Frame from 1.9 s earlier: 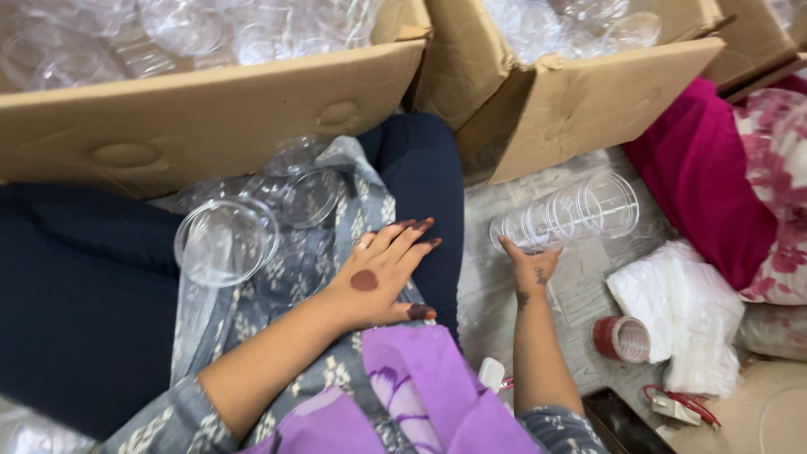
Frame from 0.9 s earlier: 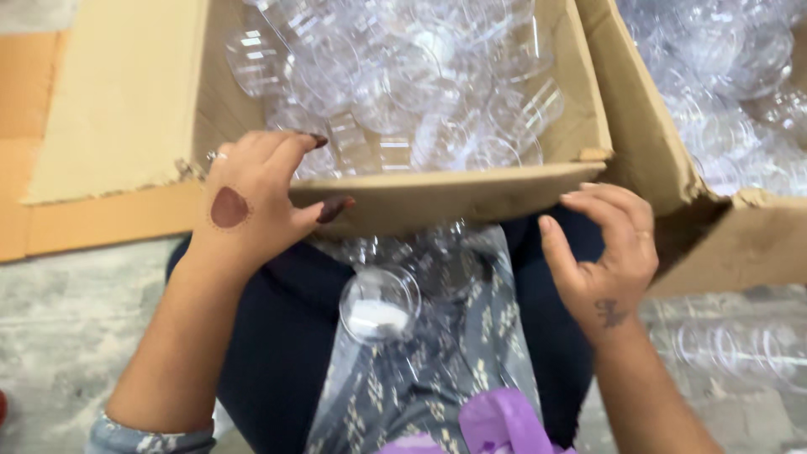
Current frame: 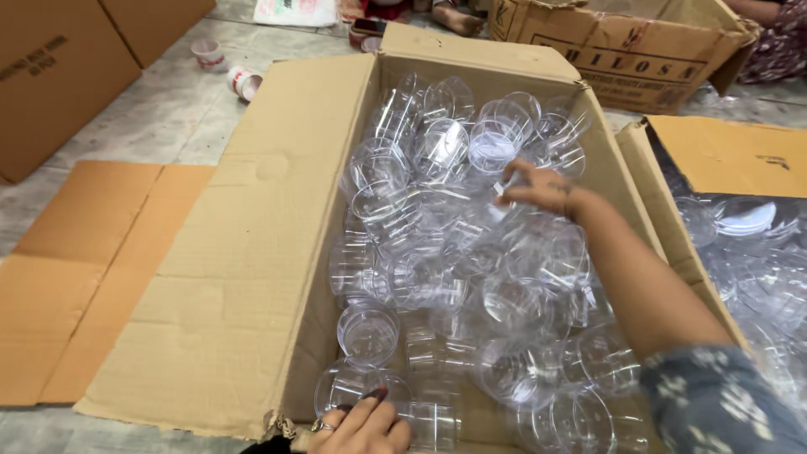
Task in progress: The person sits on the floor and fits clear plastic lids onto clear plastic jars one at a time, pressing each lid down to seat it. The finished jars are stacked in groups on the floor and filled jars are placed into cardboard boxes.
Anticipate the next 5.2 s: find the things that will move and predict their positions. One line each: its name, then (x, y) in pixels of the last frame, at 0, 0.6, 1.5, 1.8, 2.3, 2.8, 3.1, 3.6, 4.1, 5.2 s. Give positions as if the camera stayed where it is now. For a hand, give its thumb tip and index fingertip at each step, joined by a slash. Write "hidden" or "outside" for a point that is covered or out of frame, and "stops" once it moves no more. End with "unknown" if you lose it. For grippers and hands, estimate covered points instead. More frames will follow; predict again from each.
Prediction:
clear plastic jar: hidden (534, 145) (537, 141) (622, 270) (586, 221) (546, 197) (620, 153) outside hidden outside
left hand: (379, 421)/(380, 432) (443, 372)/(409, 342) (410, 335)/(397, 327) (412, 328)/(396, 338) (414, 337)/(397, 343) (419, 333)/(403, 341) (422, 329)/(403, 306) outside outside outside
right hand: (480, 201)/(486, 174) outside/(502, 367) (538, 169)/(553, 151) (624, 301)/(641, 286) (575, 256)/(590, 247) (524, 225)/(565, 197) (584, 196)/(661, 160) outside outside outside

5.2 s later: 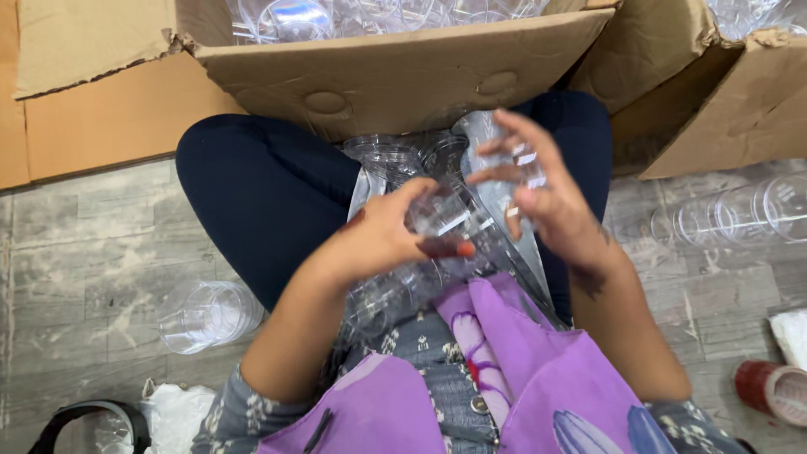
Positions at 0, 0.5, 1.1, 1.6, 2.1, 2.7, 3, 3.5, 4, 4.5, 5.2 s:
clear plastic jar: (441, 221) (452, 217) (467, 235) (476, 245) (589, 242) (553, 215) (494, 165) (497, 164) (665, 266) (697, 262) (697, 262)
clear plastic jar: hidden hidden hidden hidden hidden hidden (449, 164) (436, 169) (436, 161) (401, 146) (395, 151)
clear round plastic lid: (514, 170) (479, 207) (492, 228) (501, 240) (627, 258) (606, 244) (540, 179) (529, 177) (666, 270) (680, 265) (717, 251)
left hand: (468, 258)/(442, 190) (468, 259)/(444, 197) (478, 290)/(456, 211) (482, 305)/(454, 211) (474, 304)/(461, 182) (410, 211)/(493, 151) (416, 172)/(451, 105) (463, 215)/(427, 134) (410, 215)/(373, 127) (375, 186)/(346, 114) (389, 191)/(360, 112)
right hand: (521, 199)/(499, 120) (487, 245)/(457, 168) (502, 273)/(470, 197) (499, 296)/(471, 208) (588, 299)/(609, 214) (544, 294)/(607, 210) (483, 237)/(535, 150) (528, 143)/(496, 121) (614, 262)/(686, 250) (632, 224)/(687, 203) (465, 205)/(463, 179)

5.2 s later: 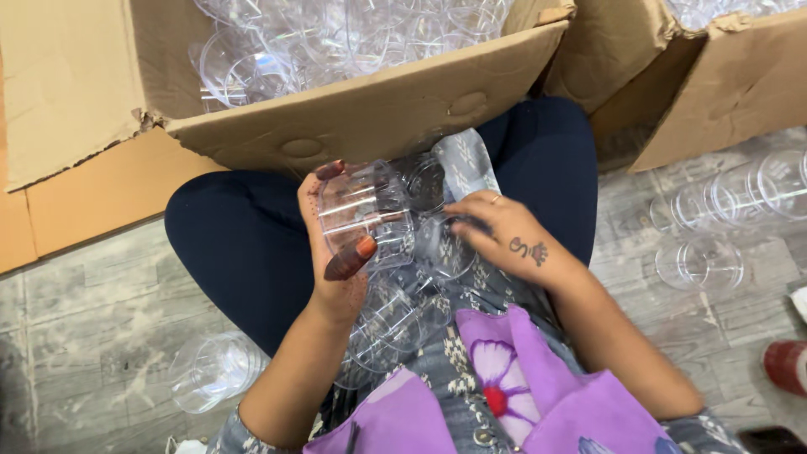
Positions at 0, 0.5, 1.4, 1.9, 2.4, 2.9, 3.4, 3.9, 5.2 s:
clear plastic jar: (363, 217) (362, 219) (415, 229) (421, 234) (428, 241) (450, 255) (741, 280) (727, 267) (727, 267)
clear plastic jar: hidden hidden hidden hidden hidden hidden hidden (336, 378) (349, 356)
clear round plastic lid: (422, 183) (435, 179) (446, 222) (452, 225) (459, 236) (487, 246) (764, 281) (718, 259) (718, 259)
left hand: (371, 244)/(335, 163) (366, 245)/(331, 164) (455, 283)/(390, 185) (458, 297)/(395, 197) (456, 297)/(405, 203) (454, 301)/(434, 217) (462, 306)/(455, 247) (319, 362)/(298, 341) (374, 292)/(340, 195)
right hand: (456, 232)/(450, 206) (464, 215)/(444, 199) (456, 241)/(426, 162) (455, 257)/(432, 170) (461, 279)/(431, 176) (475, 287)/(439, 186) (688, 283)/(805, 273) (588, 231)/(615, 206) (398, 300)/(403, 231)

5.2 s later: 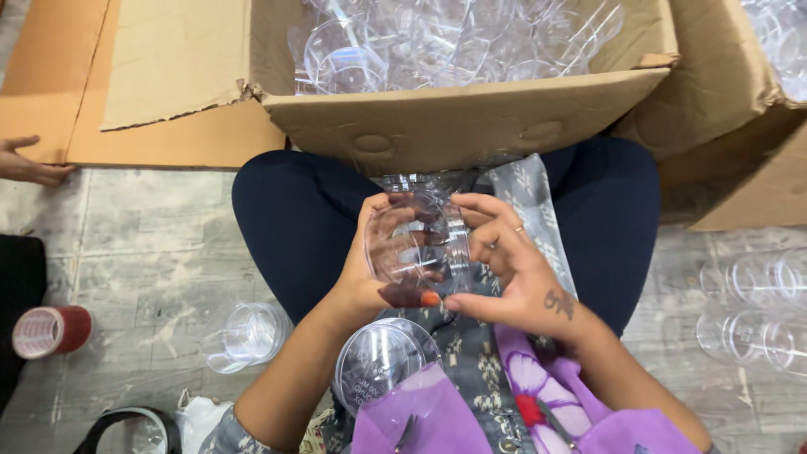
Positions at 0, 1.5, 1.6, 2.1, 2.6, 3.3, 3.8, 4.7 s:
clear plastic jar: (414, 246) (632, 307) (786, 364) outside stops
clear round plastic lid: (456, 248) (696, 318) outside outside outside hidden hidden hidden
clear round plastic lid: hidden hidden hidden hidden hidden hidden (445, 198) (490, 206)
left hand: (430, 302)/(408, 199) (493, 334)/(489, 203) (488, 317)/(487, 212) (466, 275)/(465, 233) (417, 229)/(440, 235) (440, 252)/(429, 243) (415, 236)/(408, 229) (441, 188)/(450, 178)
right hand: (451, 315)/(470, 247) (630, 356)/(681, 268) (708, 371)/outside (680, 292)/(777, 268) (383, 215)/(359, 182) (403, 196)/(378, 188) (450, 204)/(439, 176) (528, 193)/(534, 173)

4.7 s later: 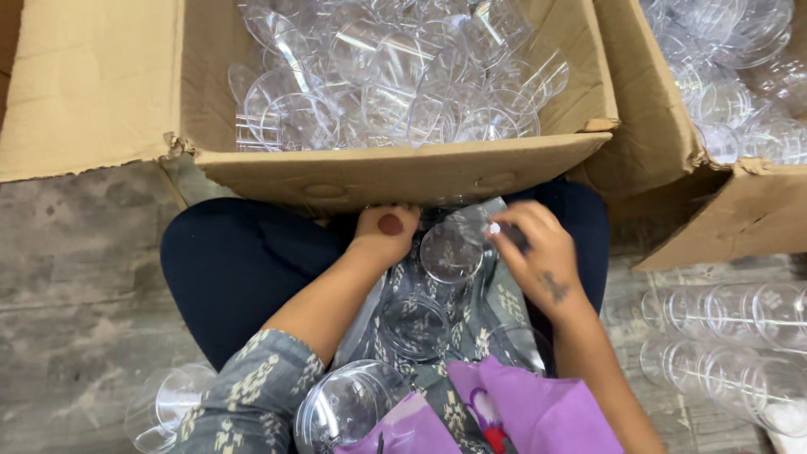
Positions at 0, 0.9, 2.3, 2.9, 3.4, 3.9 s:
clear plastic jar: (353, 407) (353, 407) (373, 397) (460, 353) (460, 301) (462, 269)
clear round plastic lid: (483, 222) (566, 196) (536, 236) (494, 351) (489, 303) (491, 272)
left hand: (403, 226)/(412, 215) (422, 218)/(432, 206) outside/(379, 350) (448, 401)/(430, 299) (460, 348)/(442, 258) (461, 314)/(445, 229)
right hand: (489, 240)/(495, 221) (617, 184)/(572, 178) (550, 278)/(549, 181) (485, 409)/(436, 322) (485, 350)/(455, 265) (478, 317)/(463, 227)

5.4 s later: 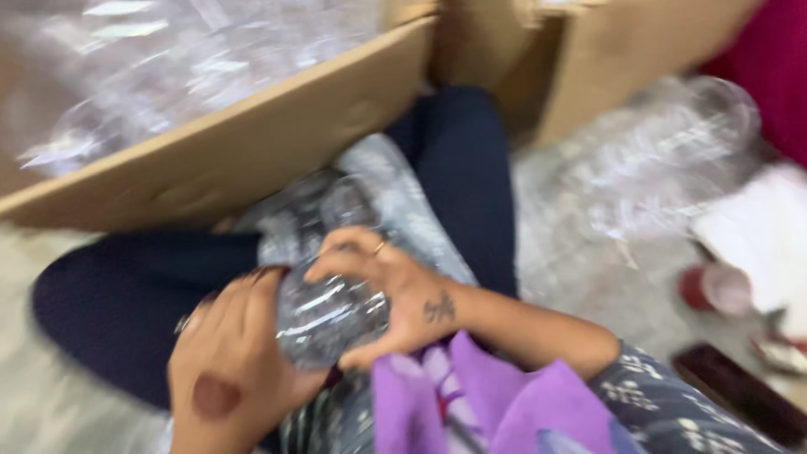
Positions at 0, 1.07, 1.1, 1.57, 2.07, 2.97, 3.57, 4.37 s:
clear plastic jar: (333, 315) (759, 202) (751, 202) (727, 197) (697, 200) stops
clear plastic jar: hidden (248, 348) (255, 348) (285, 373) (289, 374) (203, 335) (331, 277) (385, 289)
clear round plastic lid: (359, 306) (769, 203) (762, 202) (737, 196) (731, 194) hidden hidden hidden
clear round plastic lid: (413, 273) (413, 273) (413, 273) (413, 273) (413, 273) (413, 273) (520, 164) (410, 278)
left hand: (328, 355)/(278, 273) (233, 343)/(263, 296) (236, 347)/(267, 301) (269, 380)/(305, 332) (265, 382)/(309, 331) (225, 414)/(182, 278) (334, 309)/(307, 232) (401, 331)/(371, 253)
right hand: (356, 363)/(316, 275) (694, 234)/(800, 145) (695, 232)/(804, 145) (676, 231)/(757, 157) (681, 211)/(796, 157) (598, 184)/(626, 155) (532, 181)/(536, 148) (434, 318)/(397, 239)

